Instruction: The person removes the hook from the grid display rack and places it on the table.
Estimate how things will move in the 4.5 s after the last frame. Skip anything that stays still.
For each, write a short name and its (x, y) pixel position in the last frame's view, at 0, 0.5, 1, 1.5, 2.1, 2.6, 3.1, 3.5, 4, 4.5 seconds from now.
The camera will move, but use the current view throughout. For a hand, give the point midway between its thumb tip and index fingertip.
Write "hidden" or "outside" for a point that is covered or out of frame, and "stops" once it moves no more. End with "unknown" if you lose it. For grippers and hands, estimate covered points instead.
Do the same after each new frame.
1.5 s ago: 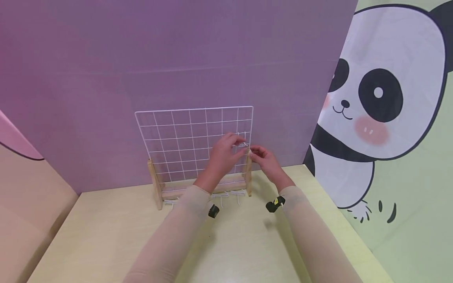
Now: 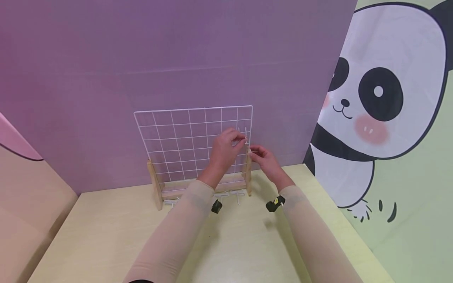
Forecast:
white wire hook: (242, 138) (242, 140) (235, 145) (230, 153) (221, 159) (216, 163) (210, 169) (207, 174) (201, 178) (197, 187)
left hand: (239, 140) (238, 142) (230, 148) (225, 156) (217, 162) (210, 167) (205, 172) (202, 176) (197, 181) (193, 188)

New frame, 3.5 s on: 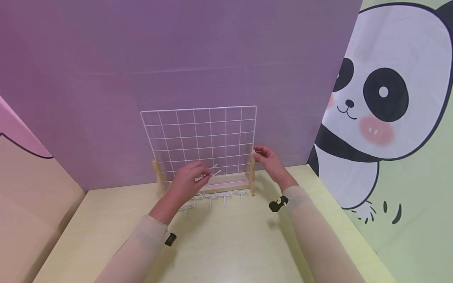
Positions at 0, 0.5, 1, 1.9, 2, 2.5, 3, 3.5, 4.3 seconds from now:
white wire hook: (210, 173) (205, 178) (201, 186) (200, 196) (200, 197) (202, 201) stops
left hand: (206, 175) (201, 180) (197, 187) (196, 196) (196, 197) (196, 201) (196, 202) (197, 206) (197, 208)

